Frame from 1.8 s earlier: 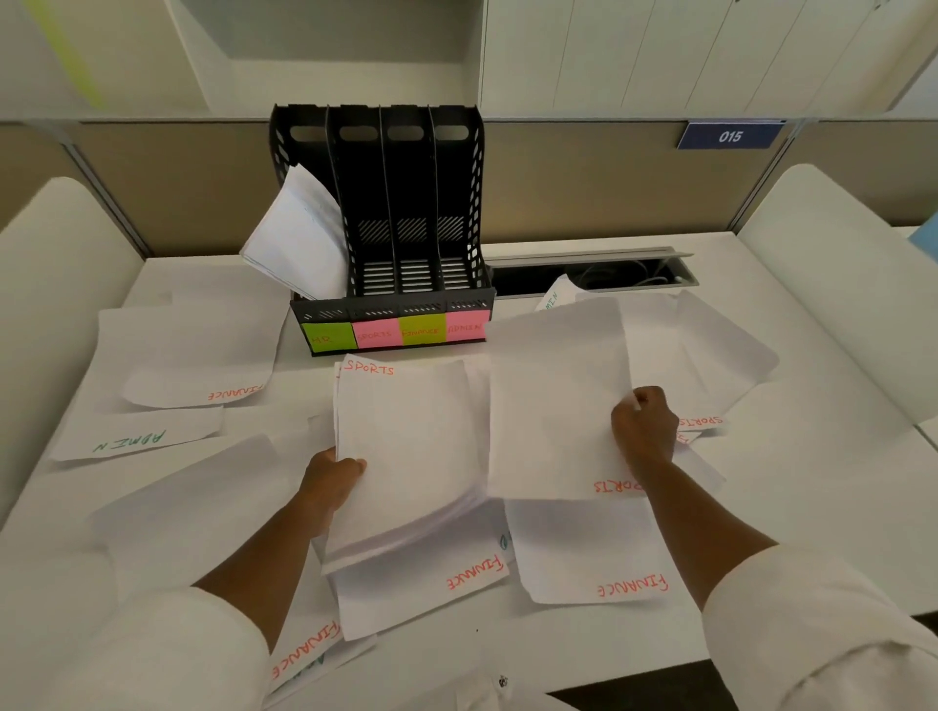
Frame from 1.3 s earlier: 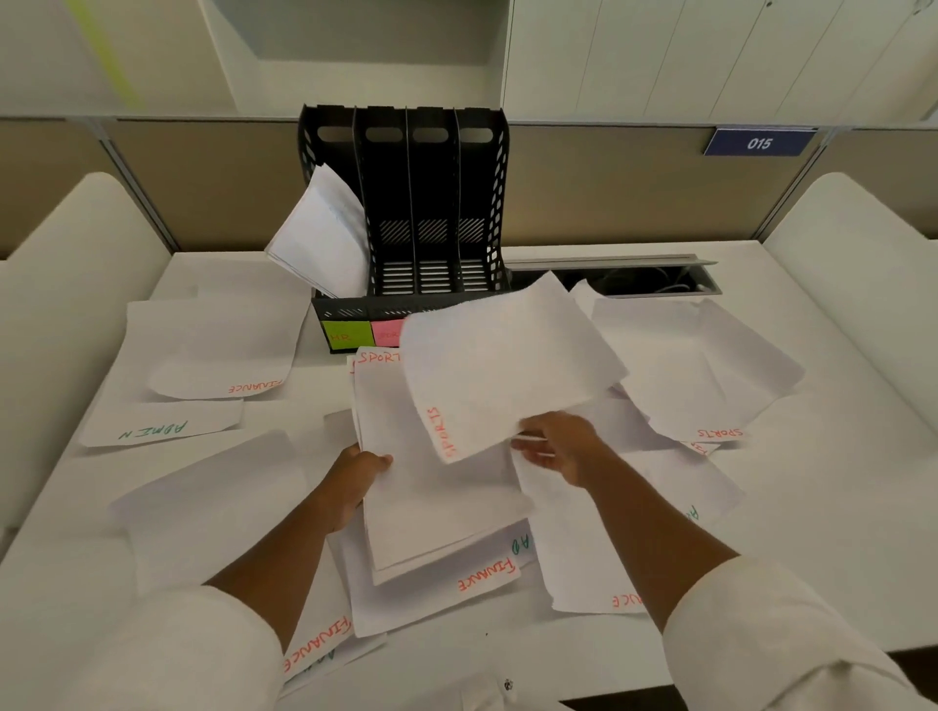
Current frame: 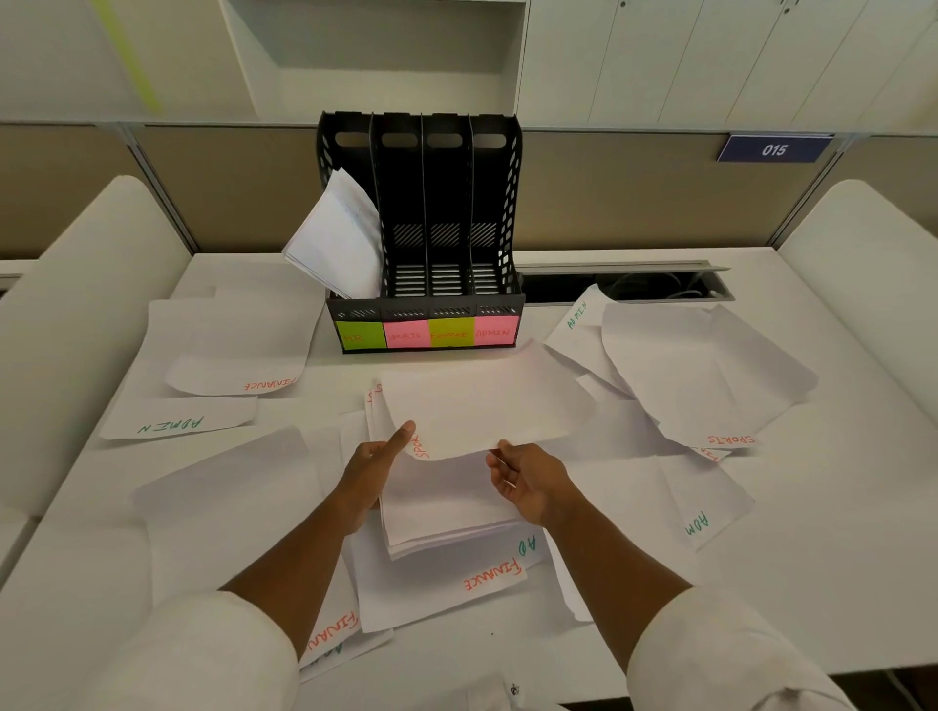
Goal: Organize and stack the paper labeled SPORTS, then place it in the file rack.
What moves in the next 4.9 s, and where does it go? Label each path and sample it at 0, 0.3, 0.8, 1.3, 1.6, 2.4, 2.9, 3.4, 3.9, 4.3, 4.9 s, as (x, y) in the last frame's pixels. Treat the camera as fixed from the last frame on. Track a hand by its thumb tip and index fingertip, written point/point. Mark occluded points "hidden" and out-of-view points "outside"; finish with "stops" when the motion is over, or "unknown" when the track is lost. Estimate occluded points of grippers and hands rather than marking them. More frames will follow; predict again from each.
stack of SPORTS papers: (444, 495) (445, 510) (432, 529) (423, 492) (428, 506) (471, 457) (473, 474) (461, 468) (444, 478) (429, 501) (434, 502)
white SPORTS sheet: (484, 402) (469, 407) (469, 435) (485, 410) (458, 443) (481, 440) (481, 466) (471, 459) (451, 475) hidden hidden
white SPORTS sheet: (683, 371) (683, 371) (683, 371) (683, 371) (683, 371) (683, 371) (693, 357) (583, 338) (495, 386) (468, 446) (477, 434)
left hand: (409, 424)/(411, 445) (407, 448)/(406, 446) (383, 461)/(373, 451) (390, 442)/(385, 450) (400, 444)/(386, 443) (421, 454)/(419, 422) (429, 461)/(429, 435) (419, 455)/(422, 437) (400, 453)/(409, 438) (389, 449)/(402, 444) (393, 419)/(404, 446)
right hand: (497, 447)/(492, 451) (486, 452)/(488, 455) (547, 416)/(568, 413) (554, 436)/(565, 427) (506, 497)/(510, 488) (662, 414)/(642, 435) (645, 428)/(639, 419) (576, 430)/(571, 429) (544, 470)/(536, 465) (569, 449)/(561, 445) (570, 406)/(550, 400)

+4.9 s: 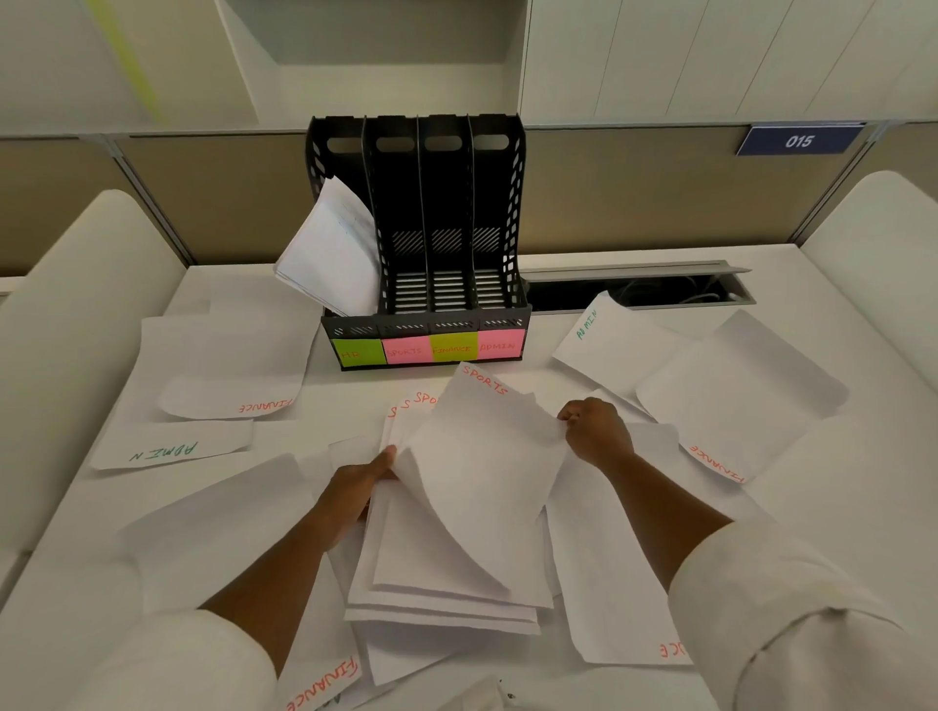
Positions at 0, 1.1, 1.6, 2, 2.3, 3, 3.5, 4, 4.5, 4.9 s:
stack of SPORTS papers: (437, 535) (445, 434) (444, 354) (445, 317) (433, 333) (433, 350) (436, 378) (432, 377) (431, 360) (431, 369)
white SPORTS sheet: (481, 469) (445, 428) hidden hidden hidden hidden hidden hidden hidden hidden
left hand: (392, 447)/(404, 474) (398, 423)/(398, 419) (415, 347)/(399, 342) (416, 323)/(388, 302) (413, 342)/(383, 324) (409, 351)/(376, 329) (410, 364)/(379, 342) (405, 369)/(374, 348) (395, 373)/(372, 361) (394, 388)/(377, 381)
right hand: (580, 427)/(559, 420) (487, 403)/(492, 409) (479, 365)/(488, 351) (490, 331)/(503, 310) (471, 360)/(489, 341) (486, 375)/(484, 373) (487, 399)/(486, 392) (491, 403)/(489, 405) (493, 387)/(489, 394) (495, 391)/(492, 397)

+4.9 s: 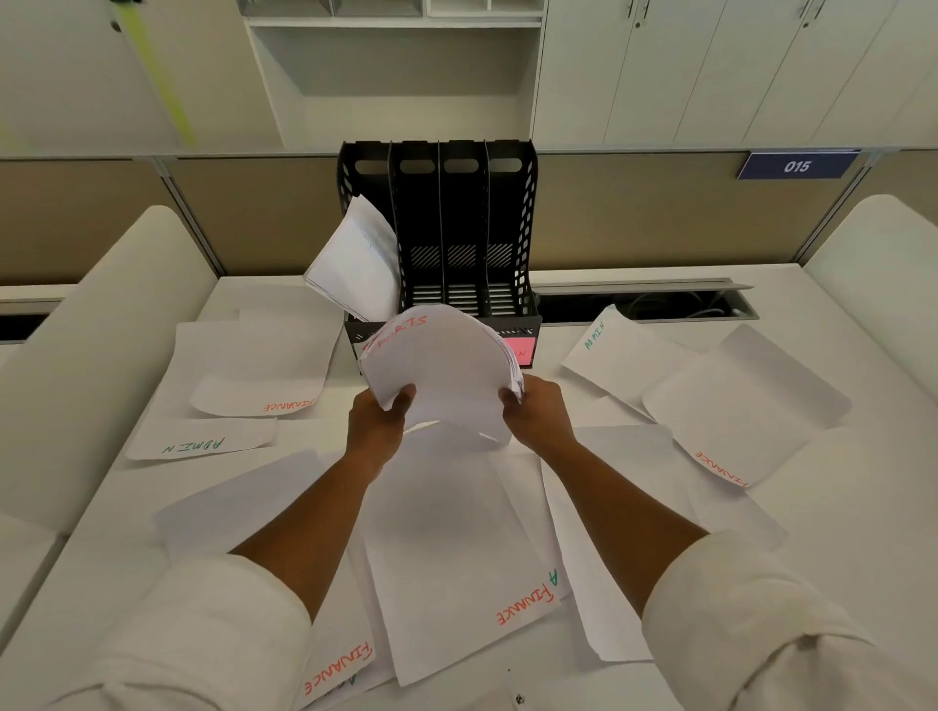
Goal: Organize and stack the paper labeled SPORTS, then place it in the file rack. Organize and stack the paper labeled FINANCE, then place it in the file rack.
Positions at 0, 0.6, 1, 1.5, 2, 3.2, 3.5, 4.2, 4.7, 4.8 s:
stack of SPORTS papers: (447, 369) (443, 374) (440, 366) (428, 288) (439, 230) (406, 251) (400, 261) stops
white FINANCE sheet: (265, 358) (265, 358) (265, 358) (265, 358) (265, 358) (265, 358) (265, 358) (265, 358) (346, 381) (348, 407)
left hand: (413, 385)/(397, 380) (408, 386)/(395, 385) (401, 375)/(391, 370) (381, 373)/(380, 380) (420, 420)/(411, 404) (408, 404)/(399, 387) (346, 412)/(338, 375) (310, 403)/(309, 365) (364, 328)/(366, 329) (370, 320)/(371, 319)
right hand: (507, 392)/(503, 397) (503, 390)/(500, 400) (491, 381)/(492, 391) (492, 320)/(485, 333) (479, 270)/(468, 275) (422, 294)/(424, 300) (411, 302)/(415, 294) (393, 374)/(396, 373) (327, 391)/(361, 377) (346, 397)/(364, 376)

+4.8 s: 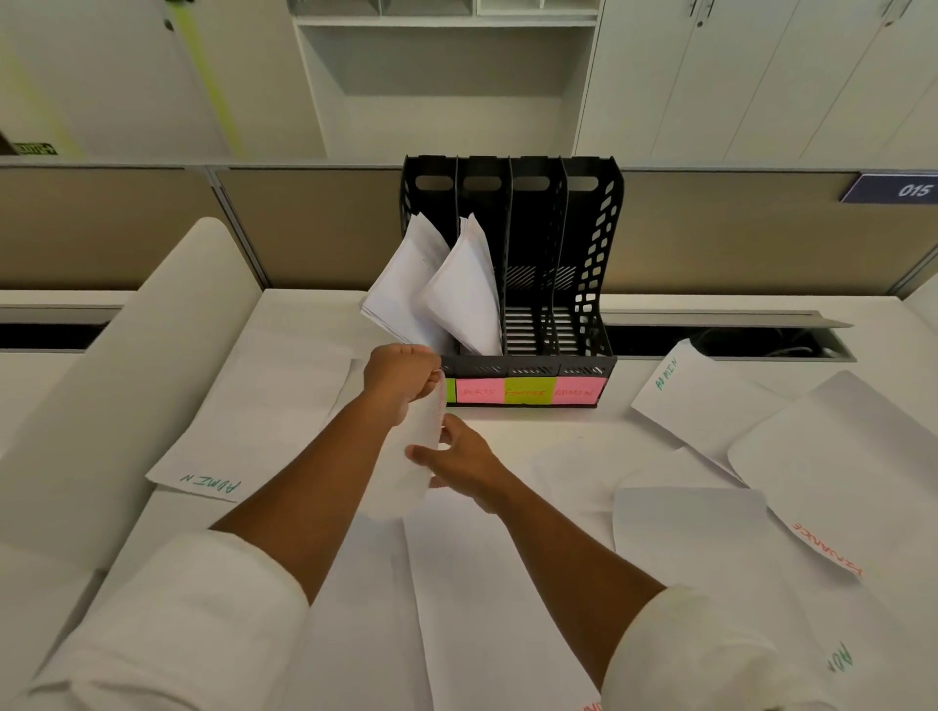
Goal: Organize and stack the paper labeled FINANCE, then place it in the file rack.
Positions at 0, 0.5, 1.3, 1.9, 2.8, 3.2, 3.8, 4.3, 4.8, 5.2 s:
white FINANCE sheet: (402, 452) (438, 447) (477, 450) (518, 560) (516, 550) (541, 516) (510, 580) (502, 541) (497, 547) (487, 531)
white FINANCE sheet: (352, 616) (352, 616) (352, 616) (352, 616) (333, 589) (360, 516) (440, 480) (487, 513) (493, 534) (483, 522)
left hand: (432, 359)/(434, 358) (474, 423)/(441, 364) (428, 429)/(427, 440) (376, 549)/(365, 505) (361, 451)/(360, 454) (287, 403)/(287, 419) (324, 494)/(327, 500) (419, 581)/(409, 563) (446, 545)/(425, 515) (448, 498)/(438, 498)
right hand: (405, 447)/(422, 419) (517, 439)/(505, 421) (532, 479)/(533, 463) (563, 538)/(560, 519) (575, 548)/(566, 530) (576, 541)/(572, 526) (563, 556)/(550, 536) (566, 540)/(545, 530) (553, 539)/(554, 534) (549, 539)/(544, 514)

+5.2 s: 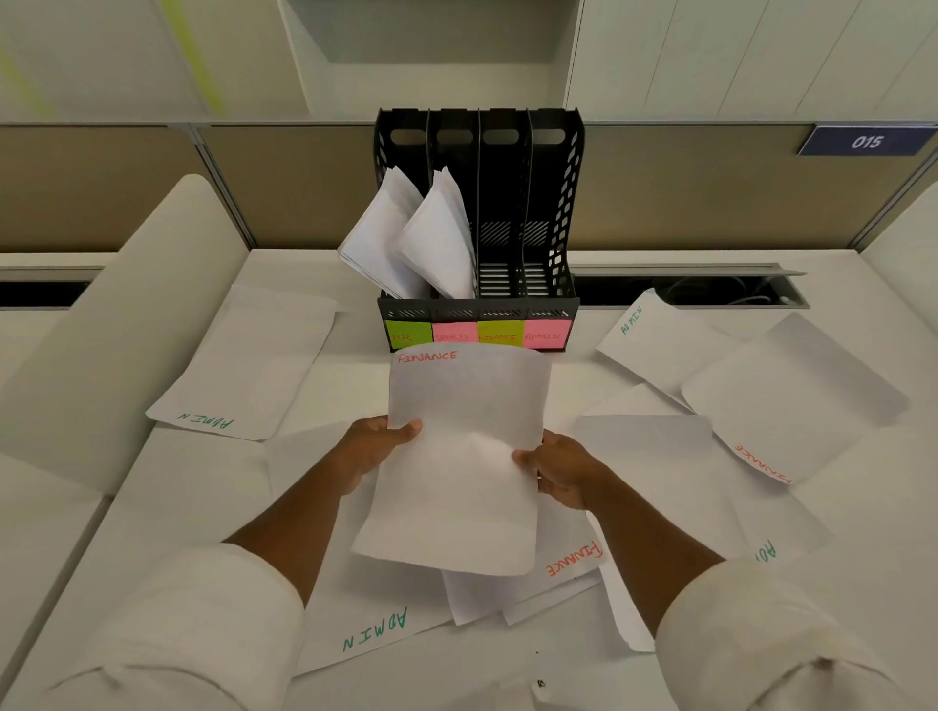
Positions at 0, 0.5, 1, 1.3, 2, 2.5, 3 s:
white FINANCE sheet: (459, 454) (433, 461) (434, 489) (430, 485) (444, 464) (449, 498) (429, 527)
white FINANCE sheet: (550, 557) (550, 557) (543, 520) (531, 450) (541, 372) (505, 446) (466, 447)
left hand: (421, 421)/(413, 424) (392, 425)/(386, 423) (388, 455)/(384, 457) (383, 455)/(378, 455) (391, 441)/(388, 439) (412, 434)/(414, 437) (393, 452)/(386, 435)
right hand: (513, 456)/(510, 438) (548, 451)/(554, 450) (545, 477)/(557, 468) (574, 424)/(567, 426) (562, 429)/(558, 424) (482, 474)/(484, 470) (566, 423)/(573, 445)

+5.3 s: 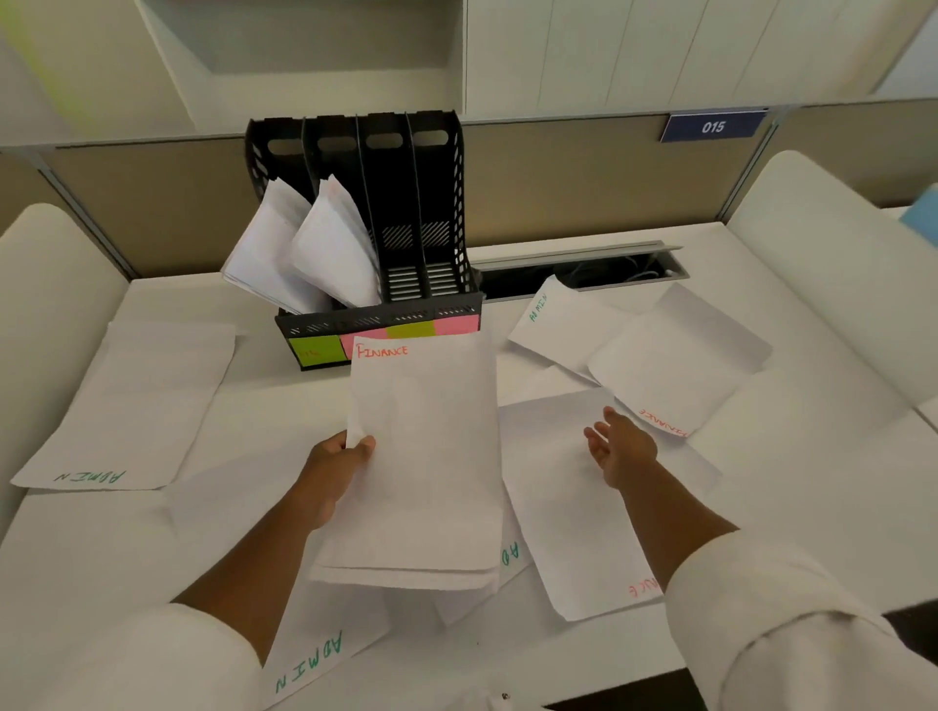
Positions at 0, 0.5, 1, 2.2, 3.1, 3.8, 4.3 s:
white FINANCE sheet: (419, 457) (477, 475) (479, 478) (405, 480) (437, 511) (440, 507) (417, 471)
white FINANCE sheet: (679, 359) (681, 356) (683, 349) (481, 514) (444, 508) hidden hidden
white FINANCE sheet: (579, 506) (579, 506) (579, 506) (579, 506) (591, 510) (596, 480) (581, 360)
left hand: (370, 438)/(368, 437) (432, 444)/(433, 443) (436, 446)/(438, 446) (396, 461)/(399, 456) (403, 465)/(402, 465) (407, 460)/(406, 461) (364, 454)/(361, 448)
right hand: (600, 411)/(598, 419) (669, 421)/(659, 431) (671, 407)/(670, 406) (507, 380)/(512, 389) (571, 414)/(589, 401) (618, 442)/(614, 439) (603, 393)/(603, 383)

